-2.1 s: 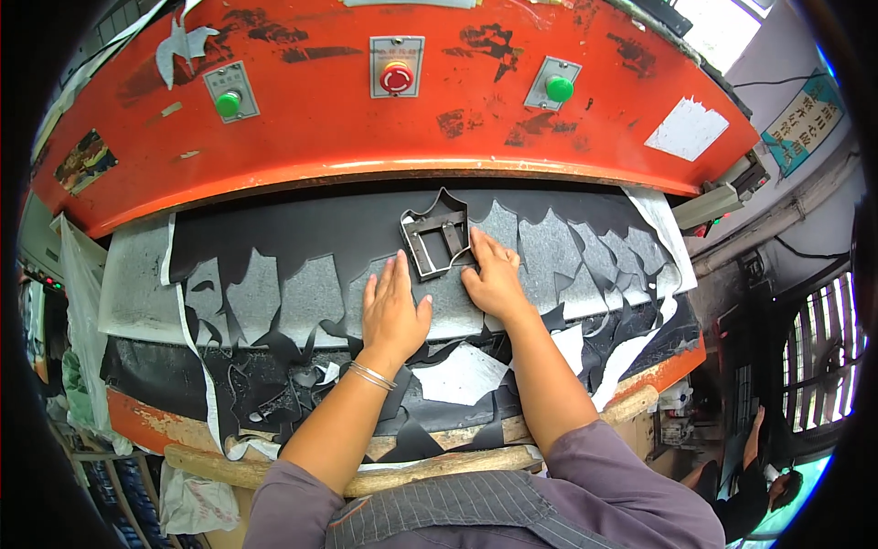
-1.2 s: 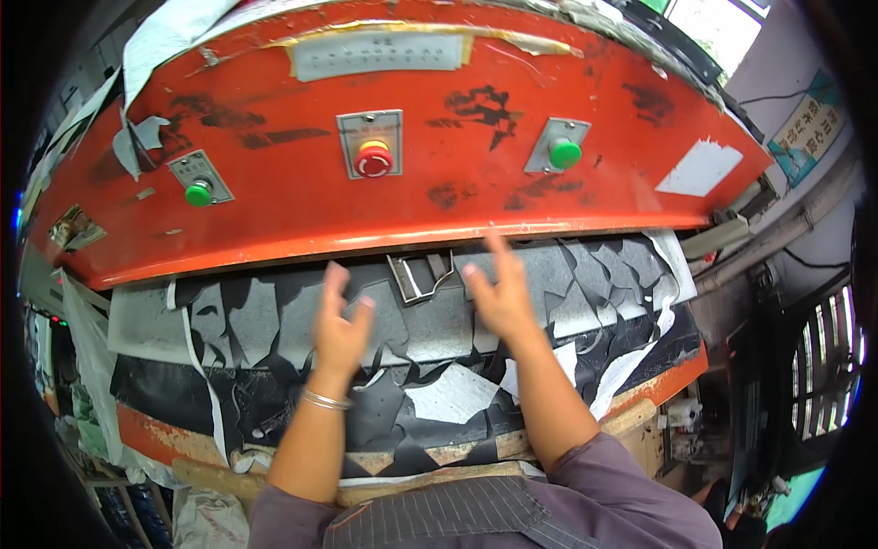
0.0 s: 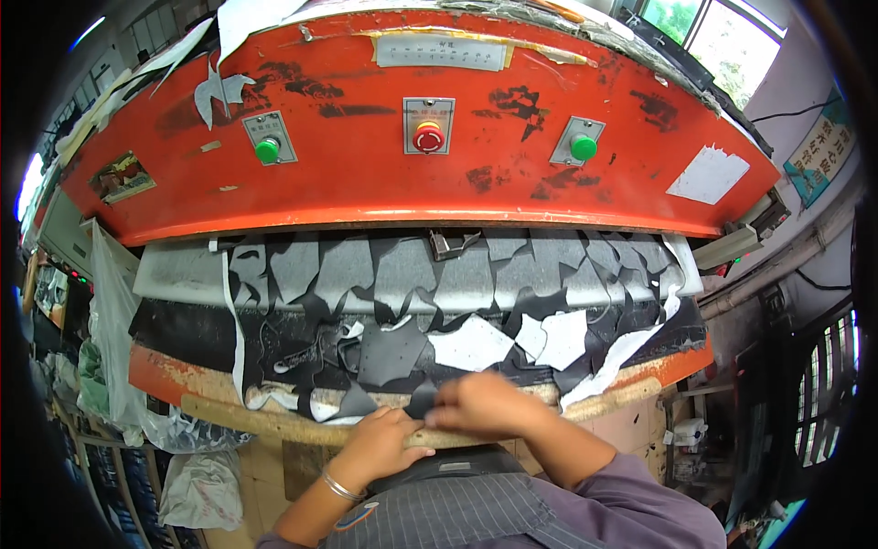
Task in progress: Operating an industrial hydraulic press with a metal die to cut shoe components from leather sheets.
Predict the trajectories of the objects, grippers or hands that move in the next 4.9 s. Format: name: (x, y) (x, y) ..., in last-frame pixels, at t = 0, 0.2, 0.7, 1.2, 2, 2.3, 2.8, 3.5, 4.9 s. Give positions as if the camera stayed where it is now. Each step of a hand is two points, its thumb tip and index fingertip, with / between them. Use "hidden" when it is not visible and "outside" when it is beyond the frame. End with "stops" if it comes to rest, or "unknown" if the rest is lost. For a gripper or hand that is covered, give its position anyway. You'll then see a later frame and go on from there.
metal cutting die: (454, 243) (461, 257) (466, 344) (406, 252) (396, 256) (398, 256) (383, 265) hidden (356, 300)
left hand: (427, 451)/(422, 430) (441, 401)/(442, 384) (477, 352)/(471, 317) (376, 354)/(354, 314) (356, 266)/(350, 223) (359, 267)/(354, 226) (261, 178)/(263, 193) (362, 459)/(357, 460) (363, 379)/(358, 377)
right hand: (433, 426)/(445, 403) (429, 290)/(477, 255) (494, 362)/(475, 347) (388, 273)/(414, 257) (427, 287)/(435, 252) (428, 287)/(437, 250) (613, 135)/(648, 132) (390, 485)/(389, 467) (355, 316)/(375, 316)

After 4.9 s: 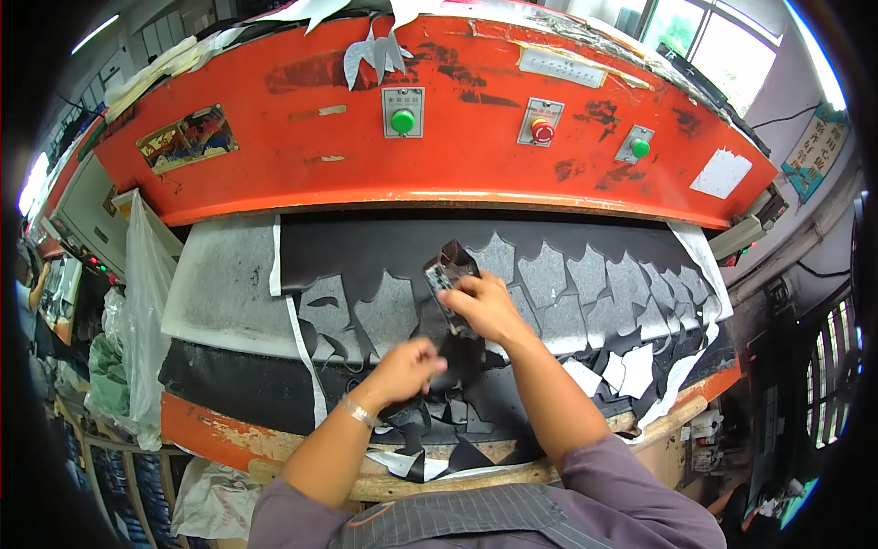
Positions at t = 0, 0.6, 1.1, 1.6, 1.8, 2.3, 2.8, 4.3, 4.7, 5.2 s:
metal cutting die: (451, 279) (431, 252) (426, 254) (429, 271) (429, 271) (429, 271) (429, 271) (367, 285) stops
black cut leather piece: (460, 357) (455, 440) stops
left hand: (445, 369)/(438, 367) (408, 308)/(393, 263) (404, 309)/(388, 263) (384, 256)/(380, 238) (420, 160)/(409, 174) (401, 456)/(390, 466) (412, 489)/(401, 494) (360, 339)/(323, 296) (372, 333)/(338, 296) (366, 329)/(333, 305)
right hand: (445, 297)/(457, 303) (464, 281)/(472, 250) (453, 286)/(462, 254) (580, 197)/(591, 182) (653, 145)/(675, 145) (482, 490)/(474, 452) (460, 433)/(468, 401) (392, 277)/(376, 246) (404, 304)/(406, 266) (402, 302)/(407, 275)

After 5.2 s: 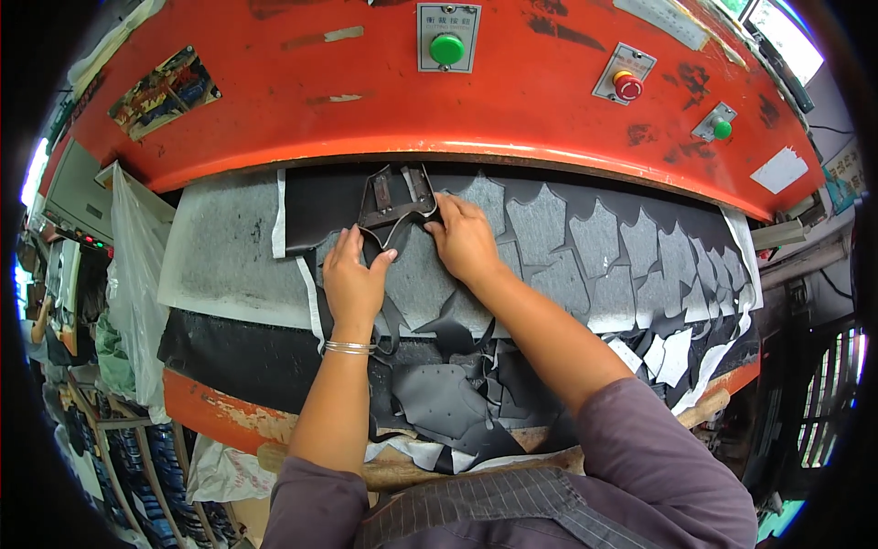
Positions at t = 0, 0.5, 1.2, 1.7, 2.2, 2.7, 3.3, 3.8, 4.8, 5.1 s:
metal cutting die: (398, 202) (408, 223) (408, 223) (408, 223) (425, 219) (404, 376) (334, 229) (337, 235) hidden hidden
white-backed cut leather piece: hidden hidden hidden hidden hidden (375, 371) (339, 439) stops
left hand: (389, 254)/(354, 228) (398, 204)/(379, 187) (352, 425)/(345, 432) (373, 442)/(361, 434) (354, 461)/(341, 461) (374, 383)/(372, 340) (299, 309)/(278, 266) (310, 298)/(291, 255) (496, 93)/(477, 119) (360, 276)/(348, 289)
right hand: (430, 225)/(438, 195) (612, 160)/(624, 134) (718, 172)/(723, 157) (457, 194)/(476, 168) (397, 250)/(439, 219) (382, 383)/(385, 365) (306, 250)/(345, 223) (367, 261)/(368, 229) (728, 133)/(745, 152) (736, 177)/(747, 181)

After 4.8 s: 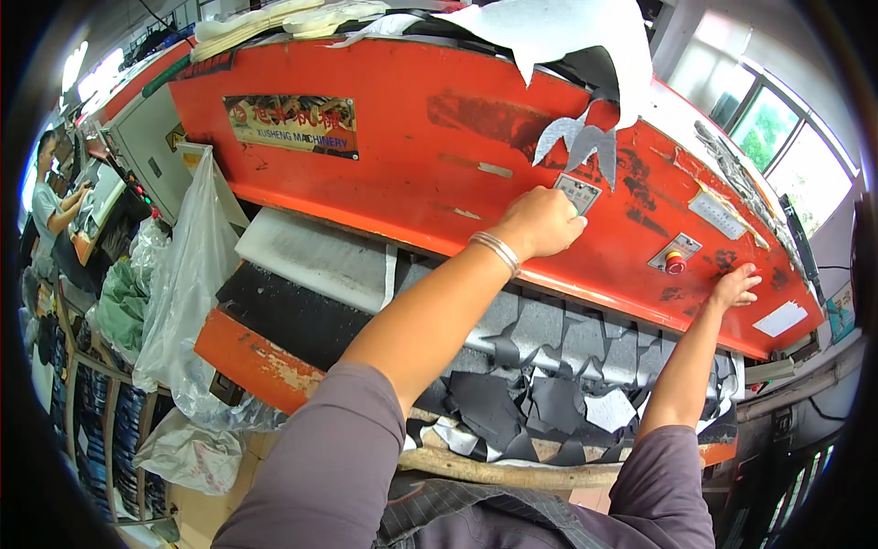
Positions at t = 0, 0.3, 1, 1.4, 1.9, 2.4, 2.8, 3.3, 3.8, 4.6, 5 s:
metal cutting die: hidden hidden (417, 271) (411, 278) (392, 426) (619, 446) (686, 454) (735, 354) stops
white-backed cut leather piece: (609, 409) (609, 409) (609, 409) (609, 409) (609, 409) (609, 409) (609, 409) (609, 409) (609, 409) (586, 468) (572, 519)
black cut leather piece: (557, 406) (557, 406) (557, 406) (557, 406) (557, 406) (557, 406) (557, 406) (557, 406) (531, 454) (473, 460) (476, 460)
white-backed cut leather piece: (366, 444) (366, 444) (366, 444) (364, 444) (359, 424) (444, 456) (426, 443) (436, 468) (511, 474) hidden hidden
left hand: (583, 220)/(561, 233) (436, 330)/(420, 335) (361, 444)/(350, 439) (360, 446)/(334, 409) (380, 447)/(392, 402) (439, 449)/(438, 447) (413, 444)/(403, 420) (407, 470)/(404, 457) (519, 466)/(512, 443) (458, 463)/(446, 440) (453, 467)/(447, 451)
right hand: (746, 267)/(756, 282) (737, 311)/(747, 312) (463, 304)/(480, 282) (373, 311)/(403, 277) (378, 438)/(396, 388) (605, 462)/(618, 435) (654, 465)/(682, 444) (633, 469)/(648, 435) (664, 469)/(672, 460) (578, 460)/(594, 439) (568, 508)/(576, 496)

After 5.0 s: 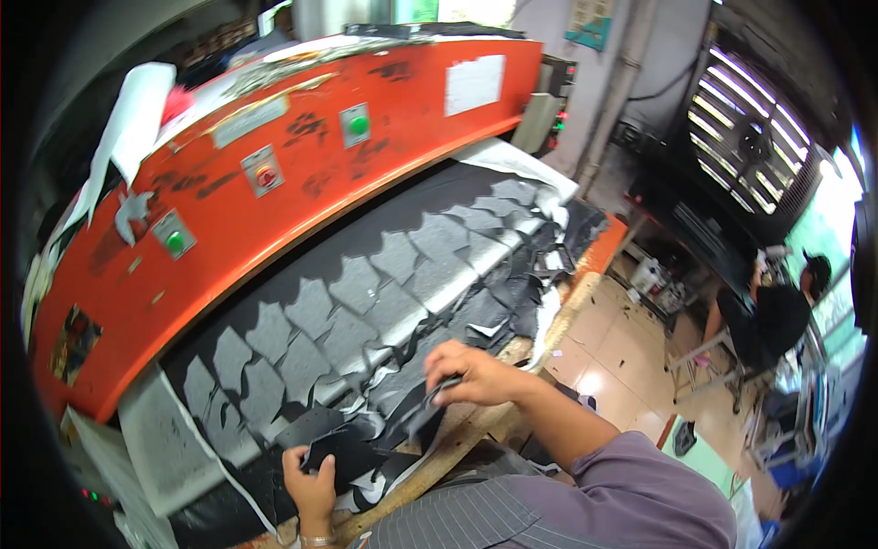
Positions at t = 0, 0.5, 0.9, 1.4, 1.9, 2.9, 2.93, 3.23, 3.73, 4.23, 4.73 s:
metal cutting die: (556, 261) (556, 261) (556, 261) (556, 261) (556, 261) (556, 261) (556, 261) (556, 261) (556, 261) (455, 208) (453, 124)
large black leather sheet: (343, 240) (343, 240) (343, 240) (343, 240) (327, 118) (344, 145) (346, 146) (367, 133) (384, 113) (370, 124) (370, 124)
white-backed cut leather piece: (425, 412) (424, 412) (637, 470) hidden hidden hidden hidden hidden hidden hidden hidden
left hand: (329, 462)/(310, 454) (404, 388)/(404, 368) (552, 384)/(553, 374) (386, 209)/(384, 207) (253, 182)/(236, 185) (239, 214)/(236, 228) (238, 218)/(234, 232) (294, 175)/(282, 165) (493, 158)/(485, 156) (429, 186)/(419, 164) (452, 170)/(440, 165)
right hand: (437, 404)/(433, 389) (433, 404)/(434, 383) (645, 516)/(642, 513) (642, 400)/(643, 399) (394, 138)/(405, 128) (409, 149)/(416, 150) (413, 150)/(419, 151) (479, 118)/(493, 114) (507, 144)/(506, 140) (486, 187)/(477, 175) (478, 133)/(474, 124)

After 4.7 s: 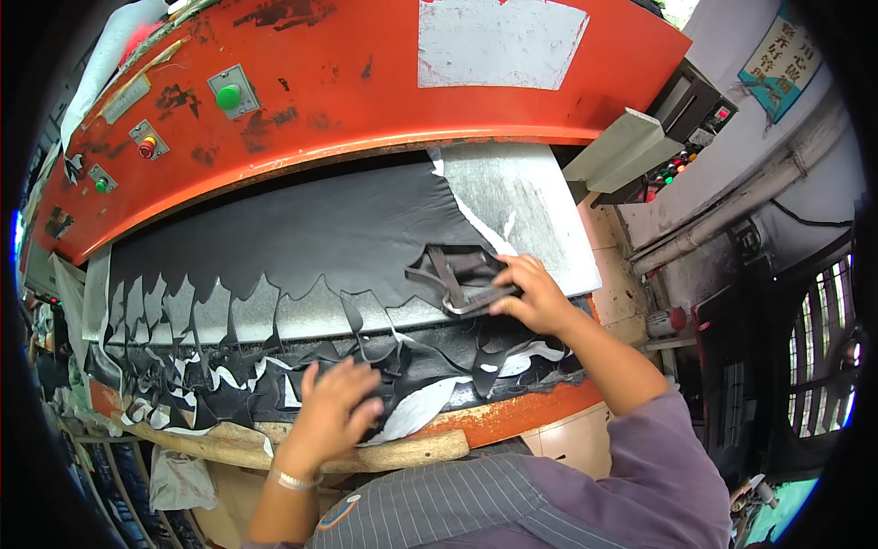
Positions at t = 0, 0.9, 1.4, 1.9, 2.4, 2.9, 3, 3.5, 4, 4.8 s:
metal cutting die: (458, 279) (445, 248) (450, 259) (445, 259) (439, 251) (450, 251) (447, 256) (438, 255) (438, 252) (446, 249)
left hand: (378, 410)/(375, 380) (387, 287)/(368, 244) (407, 295)/(388, 245) (417, 295)/(388, 233) (420, 317)/(384, 265) (437, 310)/(407, 263) (435, 311)/(404, 264) (417, 327)/(378, 282) (452, 350)/(402, 304) (474, 361)/(434, 309)
right hand: (492, 313)/(500, 285) (448, 272)/(454, 252) (469, 265)/(460, 261) (480, 290)/(485, 252) (463, 239)/(470, 240) (474, 289)/(487, 253) (472, 291)/(485, 259) (458, 293)/(479, 237) (460, 287)/(463, 219) (473, 279)/(479, 255)

